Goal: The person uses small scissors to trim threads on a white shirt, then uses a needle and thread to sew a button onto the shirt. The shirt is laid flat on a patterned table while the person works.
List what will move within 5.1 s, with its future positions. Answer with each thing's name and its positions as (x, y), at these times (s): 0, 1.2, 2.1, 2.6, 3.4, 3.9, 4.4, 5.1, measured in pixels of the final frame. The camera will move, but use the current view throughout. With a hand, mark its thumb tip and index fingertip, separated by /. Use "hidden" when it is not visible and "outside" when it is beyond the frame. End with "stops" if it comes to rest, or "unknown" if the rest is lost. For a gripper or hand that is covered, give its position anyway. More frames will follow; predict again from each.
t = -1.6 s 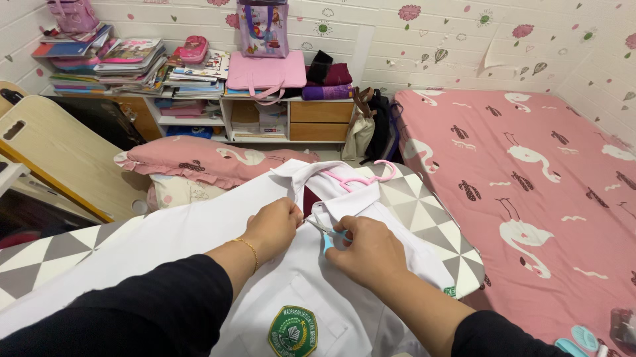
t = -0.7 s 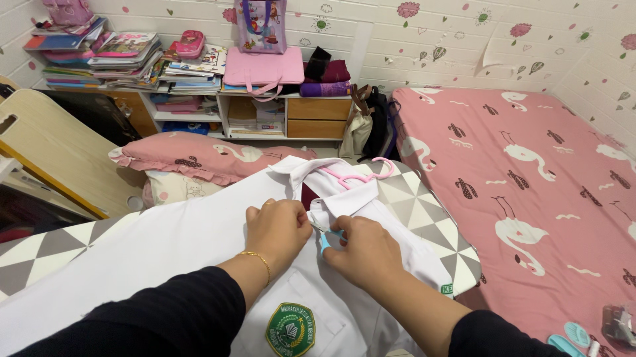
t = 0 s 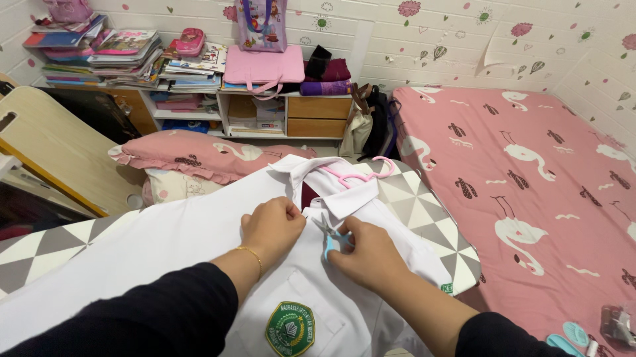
small blue-handled scissors: (331, 234) (314, 233) (392, 182) (326, 235) (310, 245) (306, 249) (172, 328) outside
white shirt with green badge: (246, 256) (238, 257) (236, 275) (236, 275) (231, 295) (227, 298) (197, 330) (166, 343)
left hand: (299, 220)/(296, 222) (295, 219)/(293, 219) (428, 334)/(438, 335) (317, 288)/(323, 282) (288, 259)/(278, 250) (208, 330)/(190, 318) outside outside
right hand: (332, 255)/(344, 239) (322, 249)/(324, 228) (390, 200)/(400, 182) (331, 251)/(329, 236) (320, 261)/(317, 247) (309, 260)/(313, 248) outside/(180, 329) outside

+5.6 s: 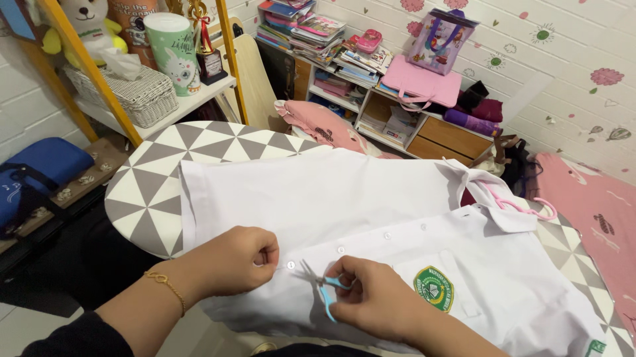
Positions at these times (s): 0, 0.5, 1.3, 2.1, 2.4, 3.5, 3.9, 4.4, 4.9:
small blue-handled scissors: (321, 282) (308, 287) (298, 284) (374, 253) (466, 270) (538, 313) outside (607, 305) (608, 313)
left hand: (269, 270)/(267, 269) (272, 269)/(270, 269) (279, 268)/(273, 269) (265, 303)/(251, 309) (404, 286)/(396, 287) (465, 319)/(474, 293) (467, 356)/(497, 316) (424, 250)/(411, 233) (423, 234)/(413, 225)
right hand: (334, 311)/(332, 284) (322, 311)/(321, 277) (312, 300)/(305, 278) (371, 271)/(383, 244) (451, 285)/(463, 279) (532, 326)/(544, 321) (630, 327)/outside (585, 313)/(588, 318) (554, 293)/(568, 305)

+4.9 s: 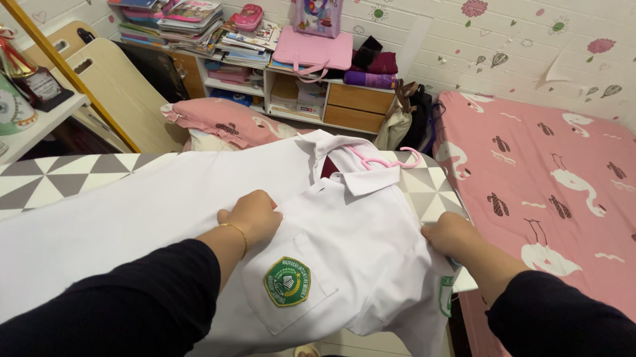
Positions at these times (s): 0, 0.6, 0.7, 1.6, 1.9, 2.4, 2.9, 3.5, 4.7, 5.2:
small blue-handled scissors: (462, 238) (464, 247) (464, 247) (464, 247) (464, 247) (464, 247) (464, 247) hidden (328, 220) (184, 311)
white shirt with green badge: (238, 243) (238, 237) (237, 238) (225, 241) (223, 243) (227, 246) (228, 243) (216, 244) (205, 257) (196, 263)
sewing needle with thread: hidden hidden hidden (257, 226) (258, 228) (257, 226) (270, 219) (294, 236) stops
left hand: (279, 217)/(272, 210) (236, 226)/(239, 232) (215, 237)/(213, 244) (207, 239)/(209, 248) (170, 267)/(170, 268) (171, 271)/(172, 272) (168, 284)/(167, 274) (173, 288)/(149, 279) (144, 283)/(149, 276) (144, 292)/(143, 291)
right hand: (427, 231)/(442, 237) (370, 187)/(365, 183) (331, 207)/(327, 203) (254, 238)/(246, 243) (253, 239)/(244, 243) (253, 238)/(244, 243) (258, 232)/(253, 238) (427, 242)/(446, 240) (335, 226)/(336, 215) (179, 345)/(203, 307)

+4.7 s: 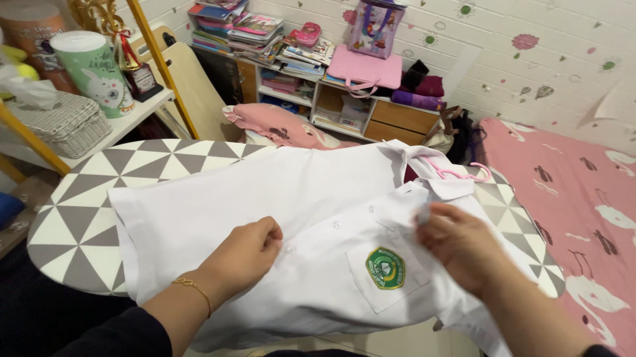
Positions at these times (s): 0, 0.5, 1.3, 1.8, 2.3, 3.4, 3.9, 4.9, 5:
small blue-handled scissors: (422, 215) (310, 275) (281, 264) (310, 248) (304, 268) (289, 267) (285, 266) (356, 243) (395, 244)
white shirt with green badge: (323, 233) (315, 237) (313, 234) (315, 234) (311, 234) (311, 236) (310, 236) (305, 233) (305, 233)
left hand: (278, 247)/(277, 243) (277, 254)/(272, 255) (272, 250)/(269, 250) (278, 259)/(279, 254) (277, 260)/(271, 248) (281, 245)/(279, 248) (278, 243)/(278, 247) (327, 277)/(319, 281) (347, 315)/(343, 316)
right hand: (435, 220)/(430, 211) (322, 299)/(333, 273) (298, 288)/(307, 266) (318, 264)/(333, 250) (322, 290)/(330, 274) (313, 291)/(317, 267) (311, 291)/(317, 267) (360, 256)/(374, 246) (397, 256)/(414, 252)

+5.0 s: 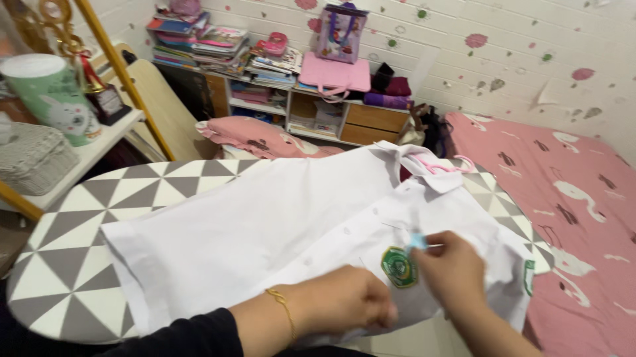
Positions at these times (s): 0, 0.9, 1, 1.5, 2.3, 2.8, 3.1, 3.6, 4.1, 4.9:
small blue-handled scissors: (416, 240) (475, 243) stops
white shirt with green badge: (330, 240) (333, 242) (333, 242) (337, 243) (337, 242) (332, 244) (330, 243) (349, 240) (353, 234) (356, 236)
sewing needle with thread: (392, 225) (392, 225) (392, 225) (392, 225) (392, 225) (392, 225) (392, 225) (392, 225) (398, 210) (378, 208)
left hand: (386, 316)/(380, 317) (306, 262)/(300, 266) (306, 262)/(299, 266) (310, 259)/(308, 263) (303, 267)/(302, 281) (306, 284)/(300, 264) (298, 261)/(298, 251) (317, 251)/(326, 264) (310, 246)/(312, 248) (308, 234)/(311, 237)
right hand: (415, 252)/(428, 245) (352, 253)/(349, 260) (321, 268)/(321, 279) (313, 264)/(316, 277) (326, 264)/(324, 278) (327, 276)/(338, 266) (322, 265)/(318, 274) (326, 245)/(320, 255) (392, 213)/(397, 207) (369, 213)/(368, 209)

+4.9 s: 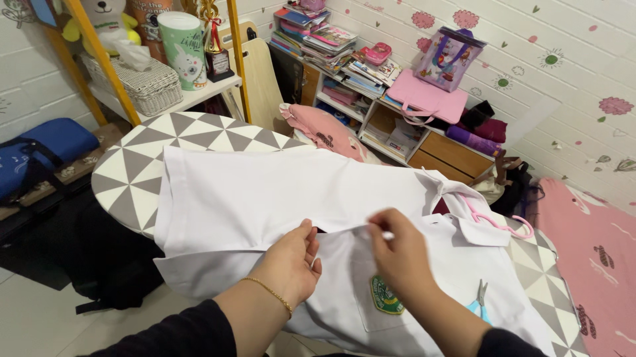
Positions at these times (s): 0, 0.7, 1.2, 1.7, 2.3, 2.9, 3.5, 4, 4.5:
white shirt with green badge: (346, 243) (347, 240) (345, 242) (344, 248) (339, 241) (331, 239) stops
sewing needle with thread: (372, 222) (317, 212) (338, 218) (313, 236) (302, 236) (297, 234) stops
left hand: (307, 224)/(309, 229) (311, 235)/(313, 238) (309, 239)/(305, 220) (298, 231)/(297, 233) (299, 227)/(298, 229) (298, 226)/(298, 228) (288, 239)/(292, 237) stops
right hand: (372, 230)/(374, 226) (320, 221)/(313, 225) (339, 229)/(334, 233) (316, 247)/(320, 254) (310, 247)/(313, 253) (307, 244)/(311, 254) (306, 243)/(302, 248) stops

